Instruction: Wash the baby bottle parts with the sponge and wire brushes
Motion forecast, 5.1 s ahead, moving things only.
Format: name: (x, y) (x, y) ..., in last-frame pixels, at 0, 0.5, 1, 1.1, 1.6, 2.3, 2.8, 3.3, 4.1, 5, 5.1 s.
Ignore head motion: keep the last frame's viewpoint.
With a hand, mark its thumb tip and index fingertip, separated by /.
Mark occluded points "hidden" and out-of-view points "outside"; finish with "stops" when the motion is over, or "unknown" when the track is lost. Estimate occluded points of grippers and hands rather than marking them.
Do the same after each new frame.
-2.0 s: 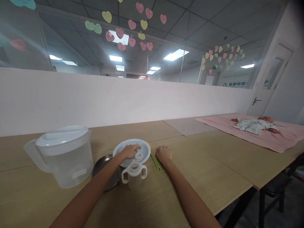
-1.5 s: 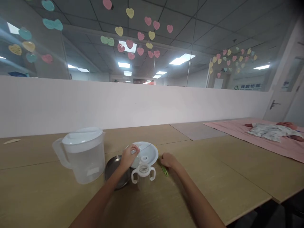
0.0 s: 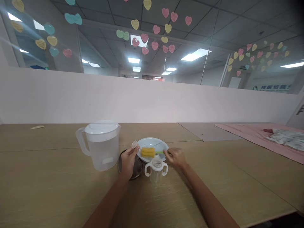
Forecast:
yellow sponge brush with green handle: (158, 153) (160, 148) (163, 145) (162, 146) (162, 149) (165, 145) (164, 145) (164, 142) (162, 145) (167, 141) (171, 140)
clear straw with round disc and weighted tip: (133, 149) (130, 149) (130, 158) (130, 159) (126, 161) stops
clear dome bottle cap: (148, 153) (148, 153) (148, 153) (148, 153) (148, 153) (148, 153) (148, 153) (149, 144) (152, 137) (140, 137) (134, 143)
left hand: (140, 148)/(139, 146) (131, 143)/(130, 143) (128, 155)/(128, 156) (129, 155)/(129, 155) (146, 157)/(146, 154) (150, 158)/(151, 155) (150, 155)/(150, 154) (150, 146)/(148, 142) (158, 142)/(154, 135) (138, 141)/(143, 129) (131, 146)/(135, 136)
right hand: (165, 151)/(170, 156) (167, 147)/(172, 153) (170, 145)/(171, 148) (169, 146)/(171, 149) (171, 147)/(172, 151) (176, 143)/(177, 149) (174, 142)/(175, 148) (175, 142)/(175, 148) (172, 148)/(174, 150) (178, 142)/(178, 145) (181, 141)/(180, 144)

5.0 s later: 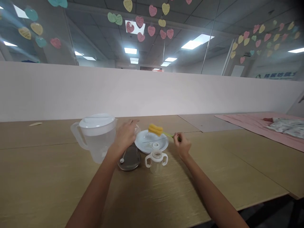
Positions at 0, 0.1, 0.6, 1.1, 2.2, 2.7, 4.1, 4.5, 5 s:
clear dome bottle cap: (136, 130) (130, 136) (130, 146) stops
clear silicone nipple: hidden hidden hidden hidden (148, 147) (146, 132) (149, 129) (151, 129) (149, 125)
left hand: (135, 134)/(139, 122) (129, 139)/(133, 129) (132, 146)/(135, 139) (148, 145)/(146, 151) (151, 149)/(151, 148) (146, 136)/(145, 129) (146, 129)/(146, 126) (147, 129)/(147, 128) (148, 127)/(146, 125)
right hand: (176, 134)/(176, 136) (179, 133)/(178, 136) (178, 133)/(177, 136) (177, 133)/(176, 136) (176, 134)/(175, 137) (177, 134)/(175, 138) (172, 135)/(174, 139) (172, 135)/(174, 139) (168, 137)/(172, 141)

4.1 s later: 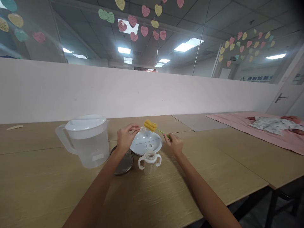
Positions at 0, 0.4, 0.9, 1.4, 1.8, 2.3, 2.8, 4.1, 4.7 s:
clear silicone nipple: (142, 130) (144, 130) (142, 127) (123, 150) (123, 149) (123, 149) hidden hidden hidden
white bottle collar ring: (150, 147) (150, 147) (150, 147) (150, 147) (150, 147) (148, 148) hidden (125, 152) (123, 158)
left hand: (139, 130)/(139, 127) (140, 130)/(141, 130) (141, 128)/(139, 126) (123, 148)/(123, 146) (141, 144)/(141, 148) (149, 150)/(147, 155) unknown

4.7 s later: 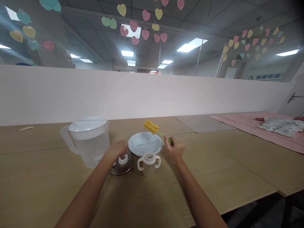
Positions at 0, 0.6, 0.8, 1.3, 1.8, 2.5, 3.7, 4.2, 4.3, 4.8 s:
yellow sponge brush with green handle: (160, 133) (164, 130) (168, 128) (152, 125) (146, 131) (171, 127) (165, 151) stops
clear straw with round disc and weighted tip: hidden hidden hidden hidden hidden hidden hidden (115, 162) (115, 162) (123, 145)
clear baby bottle with white handles: (149, 164) (151, 165) (146, 144) (130, 133) (140, 134) (137, 136) (153, 164) stops
left hand: (123, 157)/(128, 154) (155, 168)/(155, 154) (153, 147)/(152, 136) (140, 135)/(135, 123) (144, 138)/(145, 127) (143, 139)/(141, 129) (142, 144)/(139, 146) (122, 155)/(121, 156) (124, 154)/(122, 154) (122, 152)/(123, 153)
right hand: (166, 137)/(169, 144) (171, 135)/(169, 140) (177, 133)/(172, 140) (164, 116)/(169, 126) (152, 121)/(159, 127) (178, 126)/(181, 128) (160, 142)/(160, 142) (156, 139)/(156, 139) (152, 137)/(151, 137) (144, 135)/(144, 135)

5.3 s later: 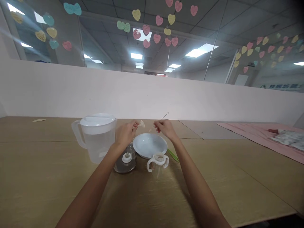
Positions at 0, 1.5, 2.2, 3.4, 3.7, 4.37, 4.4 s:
clear straw with round disc and weighted tip: (138, 125) (147, 135) (146, 134) (146, 131) (148, 131) (153, 130) (153, 130)
thin wire brush: (160, 120) (154, 121) hidden (149, 122) (152, 121) (164, 118) (165, 118)
left hand: (135, 128)/(138, 125) (151, 133)/(153, 134) (149, 130)/(153, 131) (149, 129)/(150, 133) (151, 130)/(152, 133) (152, 130)/(154, 131) (151, 130)/(154, 131)
right hand: (155, 122)/(155, 127) (152, 117)/(151, 120) (148, 120)/(149, 129) (150, 118)/(152, 121) (151, 122)/(153, 125) (175, 107)/(176, 115) (178, 106)/(178, 114)

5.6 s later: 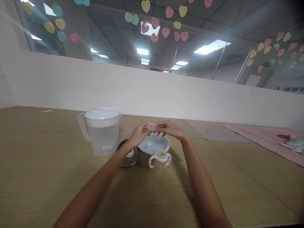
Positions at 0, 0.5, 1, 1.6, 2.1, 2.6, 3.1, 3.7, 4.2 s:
clear straw with round disc and weighted tip: (151, 131) (155, 133) (158, 145) (154, 146) (161, 126) (161, 136) (164, 139) stops
white bottle collar ring: (130, 153) (130, 153) (129, 153) (129, 153) (129, 153) (129, 152) (129, 145) (132, 143) (132, 144)
left hand: (153, 131)/(153, 127) (145, 135)/(145, 133) (130, 151)/(132, 148) (128, 152)/(131, 152) (127, 151)/(129, 152) (127, 151)/(130, 152) (127, 143)/(129, 144) (130, 141)/(132, 142) (130, 142)/(133, 142)
right hand: (155, 131)/(153, 130) (156, 130)/(154, 129) (159, 144)/(155, 145) (153, 146)/(150, 148) (160, 123)/(158, 123) (161, 135)/(159, 136) (163, 140)/(160, 138) stops

